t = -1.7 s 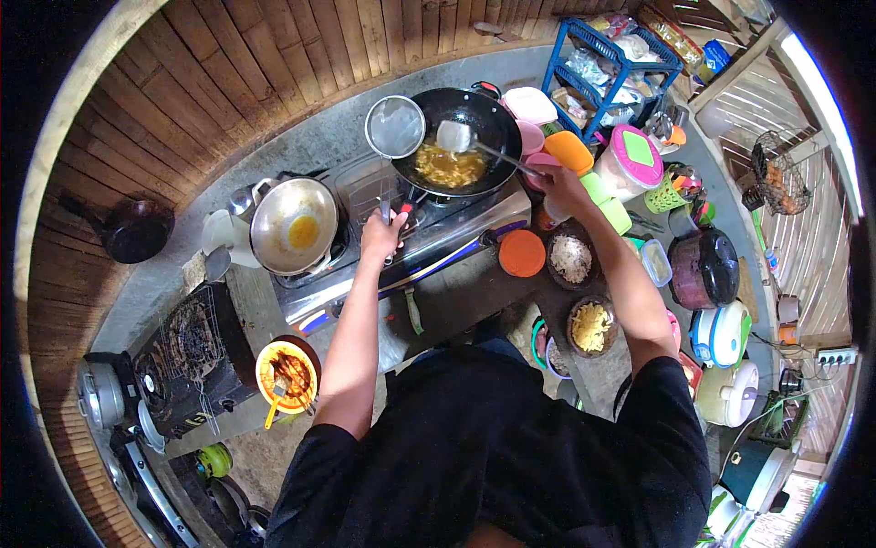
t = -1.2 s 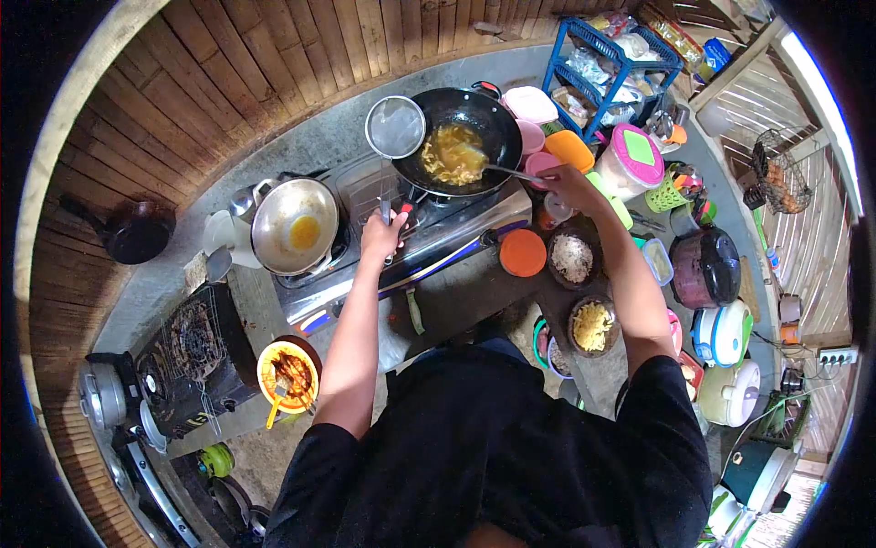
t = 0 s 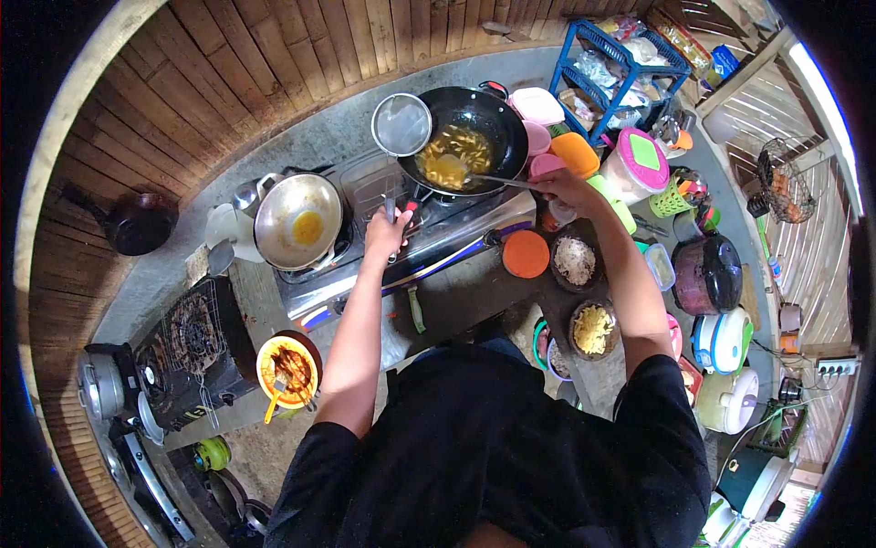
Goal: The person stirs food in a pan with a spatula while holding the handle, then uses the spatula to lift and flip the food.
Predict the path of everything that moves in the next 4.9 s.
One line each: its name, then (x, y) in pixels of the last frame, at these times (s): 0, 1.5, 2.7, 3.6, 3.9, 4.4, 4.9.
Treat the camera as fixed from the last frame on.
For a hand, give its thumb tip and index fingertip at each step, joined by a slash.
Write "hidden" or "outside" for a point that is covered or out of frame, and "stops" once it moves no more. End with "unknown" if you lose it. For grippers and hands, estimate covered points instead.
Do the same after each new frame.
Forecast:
metal spatula: (482, 177) (491, 152) (504, 132) (475, 166) (494, 134) (497, 175) (488, 139)
right hand: (538, 184)/(529, 182) (541, 172)/(536, 159) (545, 161)/(541, 152) (539, 177)/(528, 175) (542, 158)/(534, 151) (552, 180)/(543, 174) (534, 161)/(530, 157)

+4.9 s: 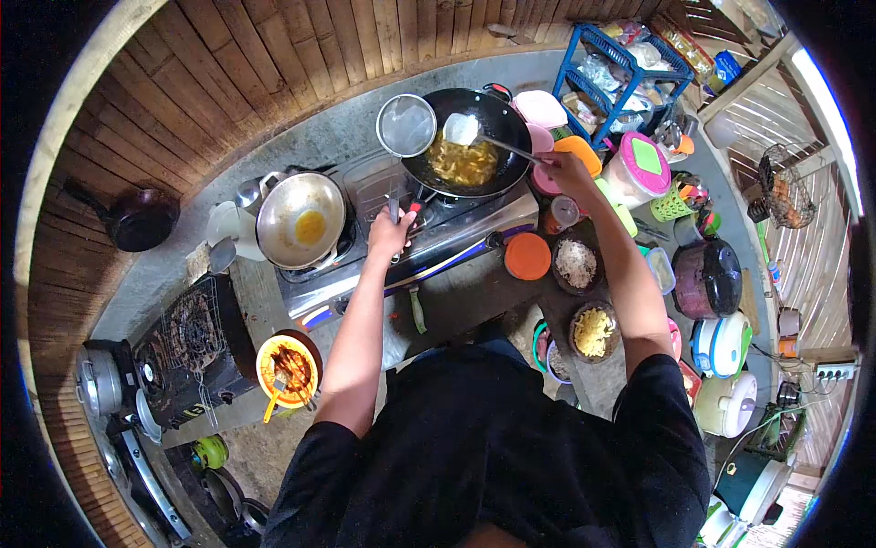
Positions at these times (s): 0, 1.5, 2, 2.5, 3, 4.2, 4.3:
metal spatula: (493, 141) (518, 142) (485, 160) (523, 144) (481, 170) (505, 140) (515, 136)
right hand: (538, 164)/(534, 159) (554, 163)/(553, 154) (544, 184)/(538, 179) (565, 164)/(560, 152) (543, 187)/(535, 185) (545, 170)/(542, 160) (550, 169)/(548, 160)

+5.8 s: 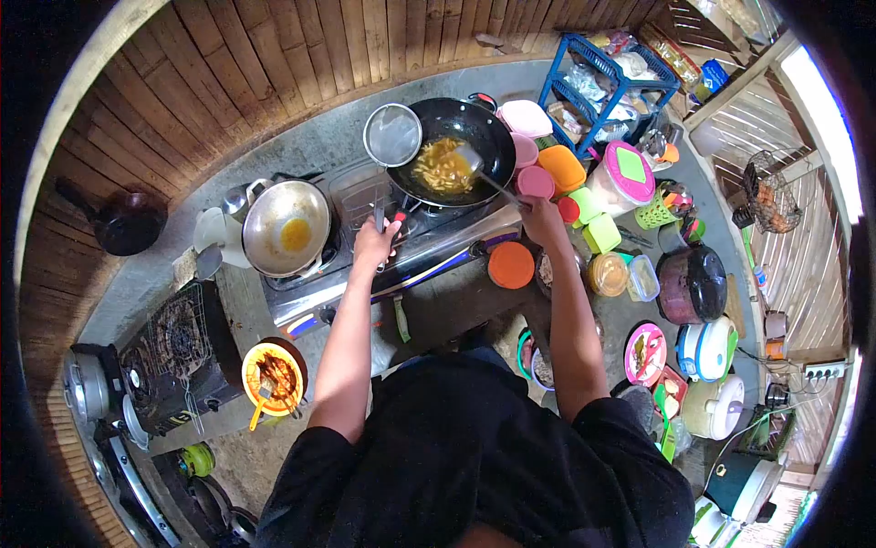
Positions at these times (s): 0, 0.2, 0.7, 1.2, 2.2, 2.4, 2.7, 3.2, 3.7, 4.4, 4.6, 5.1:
metal spatula: (489, 179) (463, 194) (489, 149) (470, 168) (492, 175) (473, 186) (485, 152) (485, 172) (482, 153) (473, 188) (468, 175) (494, 147)
right hand: (522, 202)/(521, 199) (506, 212)/(500, 209) (523, 176)/(520, 167) (501, 182)/(497, 178) (533, 187)/(530, 182) (527, 195)/(520, 193) (533, 177)/(527, 169) (522, 188)/(518, 186) (528, 179)/(525, 174) (526, 197)/(520, 195) (523, 192)/(516, 187) (527, 169)/(526, 163)

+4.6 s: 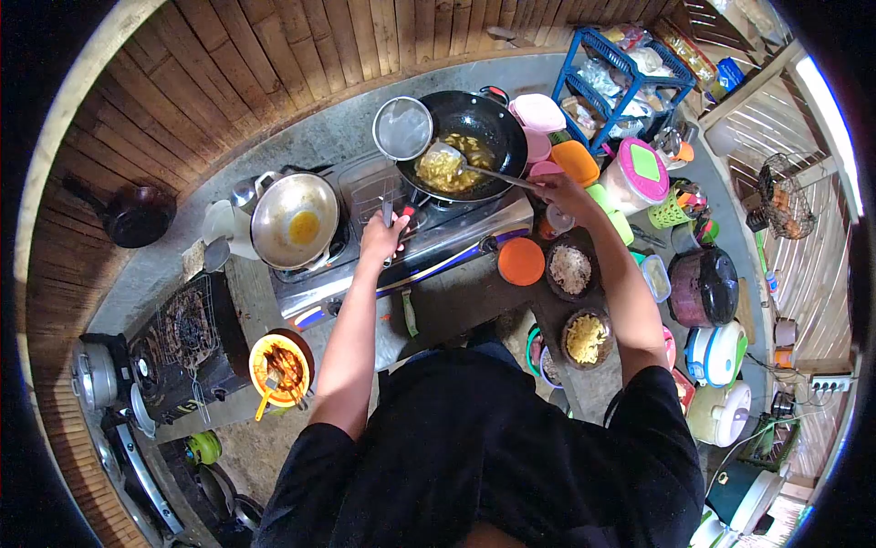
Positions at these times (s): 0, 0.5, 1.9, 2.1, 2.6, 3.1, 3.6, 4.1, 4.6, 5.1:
metal spatula: (478, 170) (506, 141) (482, 181) (482, 166) (517, 156) (484, 158) (494, 163) (500, 145) (493, 179) (495, 151)
right hand: (534, 188)/(527, 182) (539, 164)/(538, 158) (537, 196)/(532, 193) (537, 184)/(530, 180) (565, 172)/(557, 167) (536, 175)/(529, 171) (527, 178)/(523, 176) (551, 172)/(542, 164) (542, 190)/(536, 184) (543, 175)/(535, 165)

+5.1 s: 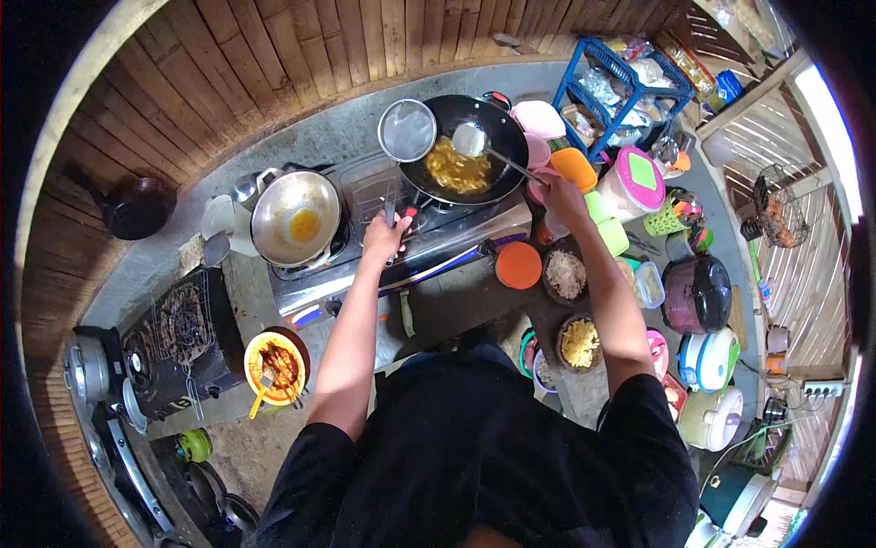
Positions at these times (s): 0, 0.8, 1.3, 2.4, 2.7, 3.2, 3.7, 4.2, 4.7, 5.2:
metal spatula: (498, 156) (484, 184) (523, 145) (504, 153) (489, 171) (518, 132) (499, 179) (520, 134) (488, 183) (535, 167)
yellow fried food strips: (458, 169) (457, 171) (475, 158) (471, 163) (468, 170) (472, 159) (467, 166) (473, 159) (461, 171) (484, 157)
left hand: (410, 215)/(398, 221) (413, 216)/(400, 224) (424, 218)/(412, 225) stops
right hand: (544, 181)/(537, 170) (536, 205)/(528, 192) (557, 186)/(551, 168) (541, 171)/(534, 162) (540, 183)/(529, 175) (562, 161)/(548, 147) (551, 182)/(540, 176) (557, 157)/(550, 144) (543, 190)/(531, 185) (595, 178)/(582, 168)

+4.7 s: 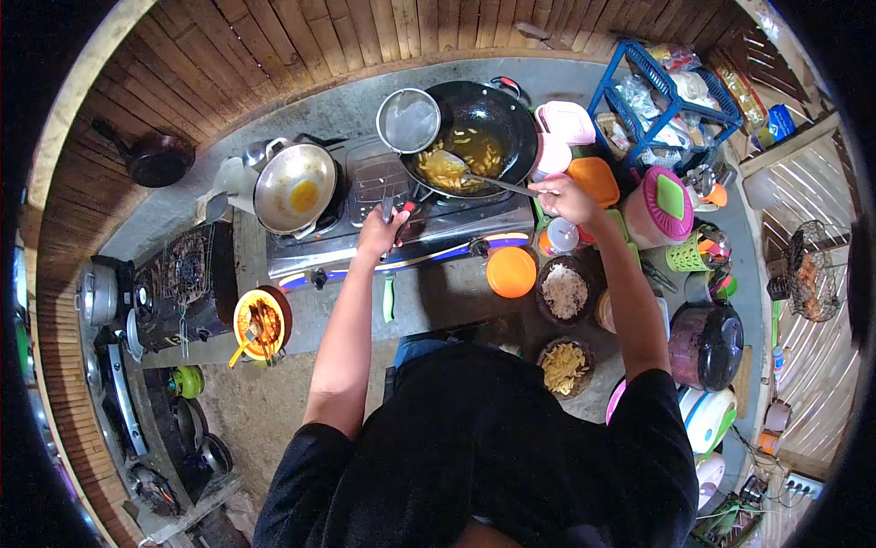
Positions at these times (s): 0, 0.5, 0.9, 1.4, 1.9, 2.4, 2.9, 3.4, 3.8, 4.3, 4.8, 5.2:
metal spatula: (482, 179) (524, 169) (499, 155) (509, 143) (497, 143) (513, 161) (514, 138) (513, 172) (504, 136) (483, 157) (522, 134) (518, 167)
yellow fried food strips: (454, 163) (468, 150) (464, 154) (466, 157) (462, 164) (464, 156) stops
right hand: (541, 196)/(530, 189) (593, 191)/(581, 178) (553, 181)/(543, 170) (547, 173)/(544, 164) (546, 172)/(540, 162) (554, 181)/(550, 172) (554, 169)/(553, 157) (561, 179)/(560, 178) (548, 164)/(543, 155) (526, 174)/(523, 166) (563, 168)/(560, 158) (564, 174)/(559, 167)

